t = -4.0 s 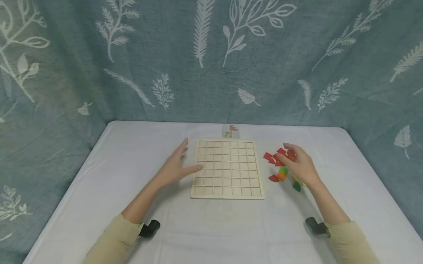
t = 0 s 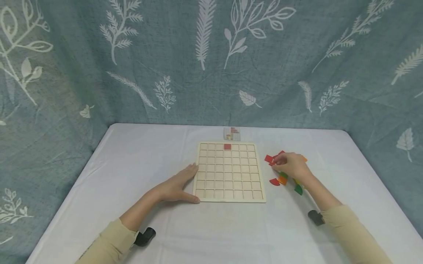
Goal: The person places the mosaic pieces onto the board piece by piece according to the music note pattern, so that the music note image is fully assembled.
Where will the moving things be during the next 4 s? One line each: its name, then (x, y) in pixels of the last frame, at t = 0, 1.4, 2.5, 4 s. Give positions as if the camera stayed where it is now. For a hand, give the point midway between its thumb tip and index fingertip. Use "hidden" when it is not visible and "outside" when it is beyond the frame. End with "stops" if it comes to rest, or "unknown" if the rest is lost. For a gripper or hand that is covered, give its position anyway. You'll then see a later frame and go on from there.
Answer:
red triangle tile: (272, 164) (234, 147) stops
red square tile: (268, 158) hidden (269, 158) (227, 152)
right hand: (263, 164) (226, 145) (260, 158) (219, 153)

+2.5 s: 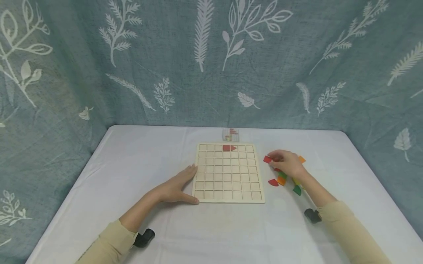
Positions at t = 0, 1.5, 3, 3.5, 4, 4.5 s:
red square tile: (268, 159) (226, 153) stops
red square tile: (276, 159) (276, 159) (275, 159) (265, 154) (237, 154) (234, 154)
right hand: (259, 159) (218, 154) (264, 159) (257, 154) (229, 153) (227, 154)

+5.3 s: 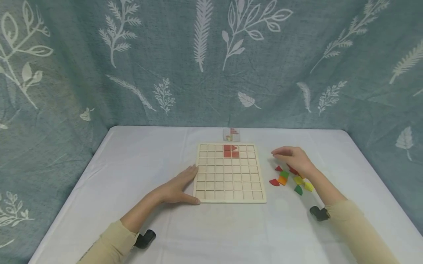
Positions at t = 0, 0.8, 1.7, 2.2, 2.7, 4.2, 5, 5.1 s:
red triangle tile: (279, 169) (276, 167) (243, 152) stops
red square tile: (292, 164) (292, 164) (292, 164) (292, 164) hidden (287, 164) (237, 159) (233, 160)
right hand: (262, 154) (265, 164) (233, 153) (233, 154) (249, 147) (277, 164) (229, 159) (224, 161)

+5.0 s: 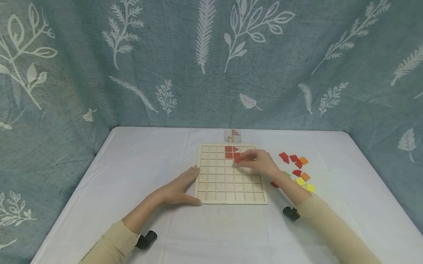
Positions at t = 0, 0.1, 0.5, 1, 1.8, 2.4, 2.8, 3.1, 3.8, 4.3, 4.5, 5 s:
red square tile: (239, 160) (234, 161) (229, 162) stops
red square tile: (284, 155) (284, 155) (284, 155) (284, 155) (283, 156) (272, 152) (249, 159) (240, 163) stops
right hand: (230, 160) (226, 162) (221, 163) (237, 151) (274, 156) (264, 153) (241, 159) (231, 163) (232, 159) (269, 154) (283, 157) (285, 157)

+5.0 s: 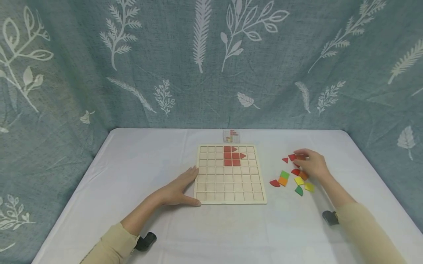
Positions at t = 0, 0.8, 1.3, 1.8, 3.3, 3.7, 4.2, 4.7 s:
red square tile: (293, 157) (285, 151) (254, 157) (245, 162) stops
red triangle tile: (286, 160) (286, 160) (286, 160) (286, 160) (285, 157) (283, 165) (284, 164) (276, 160)
right hand: (284, 156) (276, 152) (247, 157) (236, 161) (274, 157) (270, 156) (273, 163) (267, 160)

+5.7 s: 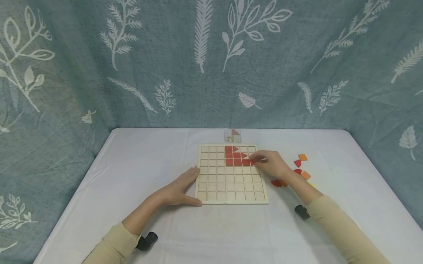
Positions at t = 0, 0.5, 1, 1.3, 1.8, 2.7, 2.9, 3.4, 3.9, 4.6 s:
orange square tile: (303, 157) (303, 157) (303, 157) (303, 156) (299, 156) (258, 157) (241, 170) (230, 169) stops
right hand: (242, 160) (260, 154) (290, 155) (294, 157) (288, 155) (248, 155) (232, 163) (220, 168) (232, 159) (275, 168)

